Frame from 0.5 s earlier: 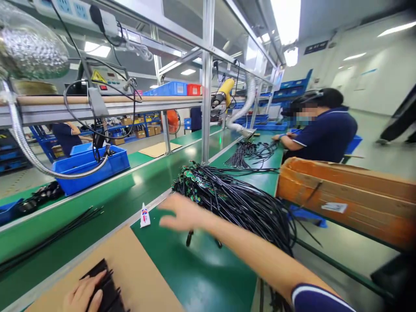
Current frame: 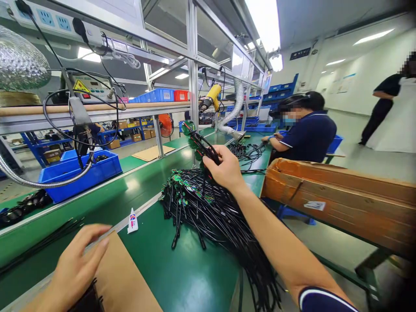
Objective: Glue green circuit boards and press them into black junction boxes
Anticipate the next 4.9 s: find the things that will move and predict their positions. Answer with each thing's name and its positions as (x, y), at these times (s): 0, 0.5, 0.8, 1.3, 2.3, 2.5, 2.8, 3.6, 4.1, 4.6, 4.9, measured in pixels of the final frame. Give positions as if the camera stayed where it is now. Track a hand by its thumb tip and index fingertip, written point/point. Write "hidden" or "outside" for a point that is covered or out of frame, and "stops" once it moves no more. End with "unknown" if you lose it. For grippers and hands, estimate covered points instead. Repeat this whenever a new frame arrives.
strip of green circuit boards with cables: (194, 139) hidden hidden hidden outside outside outside outside stops
round green circuit board with cables: hidden hidden hidden hidden hidden (80, 306) (68, 311) (70, 285) (72, 276) (77, 275) (65, 278)
left hand: (108, 243)/(108, 231) (174, 293)/(180, 265) (140, 290)/(145, 267) unknown
right hand: (205, 158)/(206, 155) outside/(183, 253) outside/(190, 249) (117, 224)/(127, 218) (185, 208)/(176, 203) (177, 245)/(165, 230) outside (103, 257)/(102, 262) (103, 252)/(102, 259) (108, 254)/(106, 260) outside/(97, 307)

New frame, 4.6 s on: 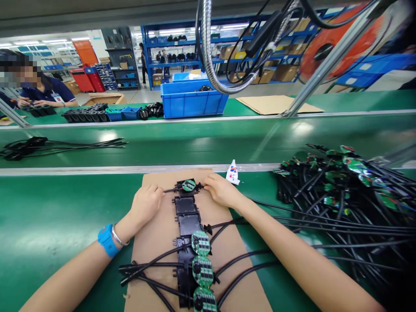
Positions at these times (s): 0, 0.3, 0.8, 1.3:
round green circuit board with cables: (201, 243) (201, 244) (192, 216) (186, 203)
left hand: (162, 193)/(160, 193) (173, 237)/(171, 231) (167, 211)/(168, 215) (174, 236)/(174, 230)
right hand: (207, 185)/(204, 188) (204, 228)/(204, 222) (200, 221)/(198, 211) (205, 234)/(205, 229)

